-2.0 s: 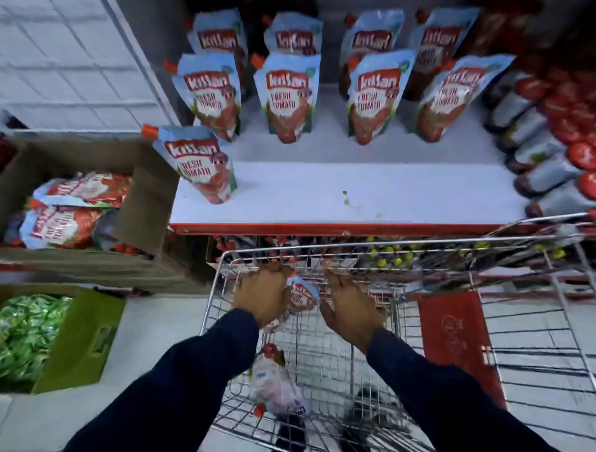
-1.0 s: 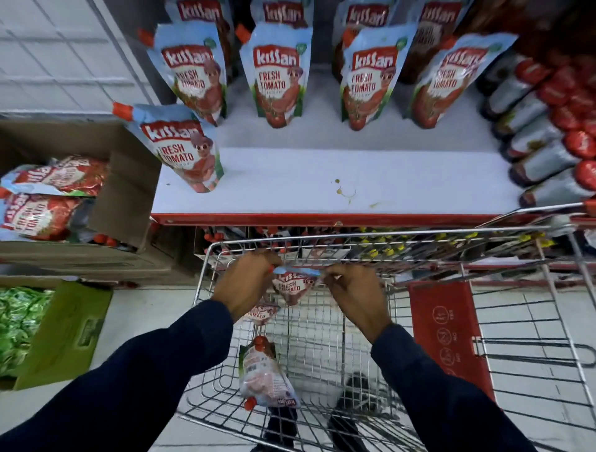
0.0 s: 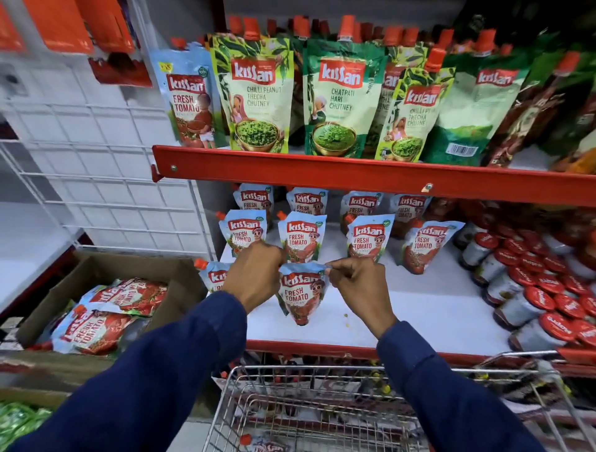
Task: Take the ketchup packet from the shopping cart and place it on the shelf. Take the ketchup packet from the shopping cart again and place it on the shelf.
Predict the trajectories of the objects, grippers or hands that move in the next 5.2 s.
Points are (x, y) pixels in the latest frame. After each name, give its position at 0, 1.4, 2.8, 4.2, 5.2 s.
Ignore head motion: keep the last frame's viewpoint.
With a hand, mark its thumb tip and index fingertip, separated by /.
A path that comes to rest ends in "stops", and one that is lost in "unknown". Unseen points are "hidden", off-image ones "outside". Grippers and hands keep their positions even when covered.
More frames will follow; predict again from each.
Kissan tomato ketchup pouch: (264, 445) (264, 445) (264, 445) (365, 365) (384, 294)
left hand: (277, 269)/(284, 264) (280, 265)/(287, 259) outside/(259, 409) (337, 340)/(343, 326) (363, 271)/(369, 264)
right hand: (332, 270)/(326, 267) (328, 271)/(323, 265) outside/(301, 416) (402, 330)/(393, 332) (421, 268)/(414, 269)

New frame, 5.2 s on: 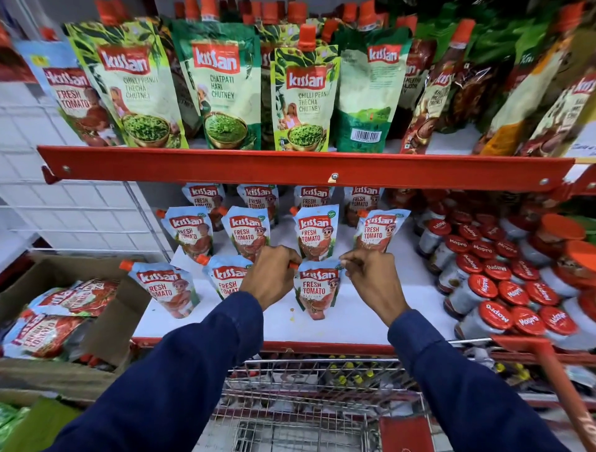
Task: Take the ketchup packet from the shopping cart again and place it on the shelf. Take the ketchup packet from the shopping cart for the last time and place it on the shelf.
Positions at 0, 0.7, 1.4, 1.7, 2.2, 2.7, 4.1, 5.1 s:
Kissan tomato ketchup pouch: outside outside outside outside outside outside (298, 405) (410, 294)
left hand: (290, 266)/(299, 258) (289, 270)/(300, 257) (264, 389)/(270, 331) outside/(216, 413) outside outside (278, 376)/(290, 361) (385, 269)/(385, 260)
right hand: (348, 261)/(342, 262) (346, 263)/(343, 261) (303, 354)/(325, 307) (264, 446)/(276, 394) outside outside (335, 368)/(331, 360) (427, 274)/(425, 268)

